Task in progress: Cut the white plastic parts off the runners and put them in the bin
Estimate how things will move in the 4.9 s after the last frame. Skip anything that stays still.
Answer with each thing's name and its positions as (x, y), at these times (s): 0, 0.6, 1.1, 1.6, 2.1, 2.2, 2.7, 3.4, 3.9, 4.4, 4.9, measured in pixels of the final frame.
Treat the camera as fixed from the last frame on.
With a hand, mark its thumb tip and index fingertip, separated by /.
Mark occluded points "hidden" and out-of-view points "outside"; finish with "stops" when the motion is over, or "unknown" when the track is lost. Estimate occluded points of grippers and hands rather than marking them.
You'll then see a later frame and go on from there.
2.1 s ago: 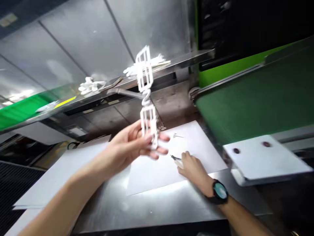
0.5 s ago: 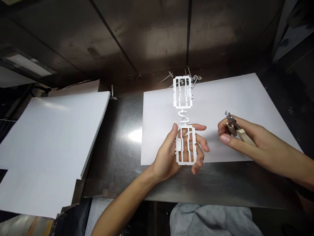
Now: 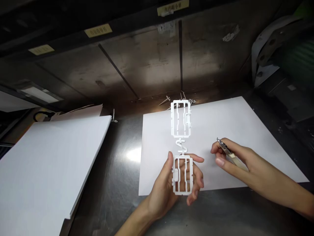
white plastic frame part: (183, 175) (182, 176) (184, 169) (183, 168) (181, 164) (180, 164) (183, 169) (185, 166) (188, 168) (190, 171) (191, 175)
white plastic frame part: (181, 119) (194, 119) (189, 121) (184, 119) (180, 117) (179, 116) (193, 119) (212, 123) (218, 132) (224, 138) (236, 139)
white S-shaped plastic runner: (181, 146) (189, 146) (187, 143) (183, 140) (180, 138) (180, 139) (187, 142) (197, 149) (202, 153) (206, 157) (211, 161)
cream-handled cutters: (230, 155) (233, 153) (239, 145) (237, 145) (238, 146) (237, 145) (242, 150) (221, 166) (221, 170) (224, 174) (230, 176)
left hand: (171, 149)/(203, 163) (180, 153)/(199, 169) (169, 146)/(196, 152) (174, 147)/(191, 150) (169, 145)/(189, 143) (167, 144)/(190, 144) (189, 157)/(192, 154) (204, 175)/(202, 178) (206, 175)/(204, 180) (202, 171)/(207, 189) (204, 178)/(209, 189)
right hand: (213, 157)/(214, 156) (215, 156)/(216, 154) (220, 149)/(219, 147) (219, 149)/(218, 148) (219, 150)/(217, 148) (219, 150)/(217, 148) (219, 152)/(223, 157) (210, 172)/(216, 174) (208, 177)/(221, 186) (211, 180)/(230, 192) (218, 179)/(230, 189)

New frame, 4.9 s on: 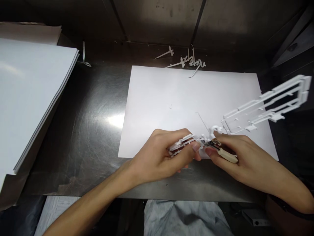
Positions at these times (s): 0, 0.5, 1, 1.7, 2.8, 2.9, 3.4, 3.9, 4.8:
white plastic frame part: (184, 144) (184, 147) (184, 146) (182, 144) (184, 141) (184, 141) (184, 142) (184, 140) (171, 160)
white plastic frame part: (266, 105) (273, 125) (271, 128) (276, 121) (232, 115) (232, 115) (237, 118) (246, 113) (177, 106)
white S-shaped plastic runner: (214, 132) (214, 140) (213, 139) (212, 136) (206, 131) (206, 131) (209, 133) (210, 131) (171, 122)
cream-handled cutters: (221, 149) (221, 152) (222, 151) (220, 150) (219, 150) (219, 151) (219, 152) (219, 149) (180, 112)
left hand: (201, 149)/(202, 160) (200, 151)/(198, 158) (199, 153)/(198, 158) (198, 151)/(196, 153) (203, 153)/(197, 163) (202, 153)/(197, 162) (200, 154)/(198, 162) (200, 153)/(198, 159) (192, 177)/(210, 171)
right hand: (207, 152)/(217, 161) (210, 152)/(213, 154) (213, 147)/(216, 152) (209, 146)/(217, 153) (203, 155)/(213, 166) (203, 155)/(212, 166) (204, 157)/(215, 167) (207, 153)/(214, 162) (195, 108)/(174, 100)

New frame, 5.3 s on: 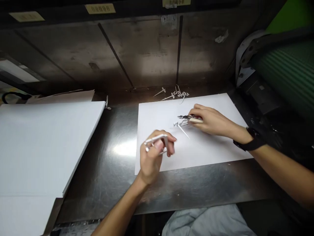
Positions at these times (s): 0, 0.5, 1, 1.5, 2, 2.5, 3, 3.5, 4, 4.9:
white plastic frame part: (156, 142) (173, 139) (187, 154) (189, 152) (176, 138) (174, 141) (174, 144) (177, 145) (179, 149) (181, 144)
white plastic frame part: (186, 121) (191, 141) (195, 163) (201, 158) (188, 147) (184, 143) (184, 145) stops
white S-shaped plastic runner: (179, 126) (192, 124) (201, 137) (204, 133) (188, 125) (193, 129) (195, 132) (198, 135) (200, 138) (202, 139)
cream-handled cutters: (191, 119) (204, 135) (211, 133) (209, 129) (218, 124) (211, 144) (212, 147) (214, 148) stops
left hand: (162, 140)/(175, 142) (189, 137)/(185, 138) (203, 158)/(205, 158) (195, 141)/(204, 146) (193, 145)/(192, 139) (192, 143)/(193, 146) (192, 144)/(196, 145) (194, 146)/(195, 151) (195, 151)/(195, 149) (196, 147)/(194, 149)
right hand: (189, 122)/(190, 122) (193, 142)/(197, 147) (198, 139)/(199, 143) (200, 132)/(201, 133) (207, 129)/(213, 136) (203, 149)/(218, 150) (204, 152)/(218, 153) (207, 153)/(217, 153) (209, 147)/(217, 149) (213, 147)/(221, 151)

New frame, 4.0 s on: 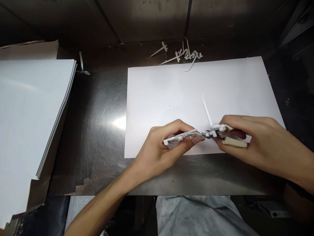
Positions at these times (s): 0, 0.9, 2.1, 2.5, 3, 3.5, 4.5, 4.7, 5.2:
white plastic frame part: (178, 137) (181, 130) (167, 120) (170, 125) (176, 134) (172, 134) (171, 134) (171, 134) (172, 136)
white plastic frame part: (185, 136) (185, 134) (184, 135) (185, 134) (186, 157) stops
white S-shaped plastic runner: (214, 128) (214, 125) hidden (206, 72) stops
cream-handled cutters: (226, 136) (227, 136) (252, 96) (254, 67) (223, 144) (212, 149) (213, 149) (215, 149) (215, 149)
left hand: (200, 142)/(200, 139) (203, 138)/(199, 138) (193, 125)/(192, 118) (184, 116)/(196, 119) (206, 154)/(201, 154) (203, 159)/(192, 152) (194, 151)/(194, 152) (194, 150)/(194, 151) (196, 154)/(194, 152)
right hand: (218, 137)/(231, 141) (223, 136)/(234, 143) (246, 100)/(249, 101) (228, 84)/(234, 67) (217, 146)/(206, 136) (209, 152)/(201, 141) (209, 148)/(211, 147) (213, 151)/(205, 141) (212, 153)/(202, 138)

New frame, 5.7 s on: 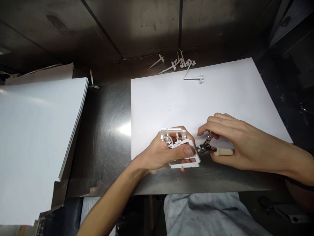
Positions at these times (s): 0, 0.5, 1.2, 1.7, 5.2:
white plastic frame part: (173, 136) (174, 136) (171, 134) (171, 124) hidden
white plastic frame part: (184, 154) (185, 154) (183, 152) (184, 135) (159, 133)
cream-handled cutters: (212, 147) (213, 146) (214, 142) (216, 111) (212, 120)
left hand: (193, 151)/(192, 149) (199, 154)/(194, 152) (193, 147)/(191, 147) (177, 115)/(191, 119) unknown
right hand: (209, 150)/(200, 140) (209, 147)/(208, 144) (213, 142)/(207, 136) (198, 121)/(204, 129) (141, 187)/(141, 182)

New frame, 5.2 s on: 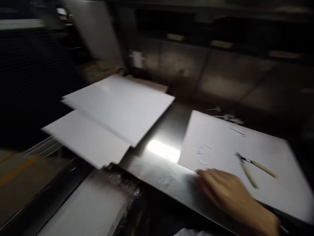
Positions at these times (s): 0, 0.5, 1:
right hand: (203, 180)/(196, 178) (180, 181)/(177, 181) (180, 178)/(175, 179)

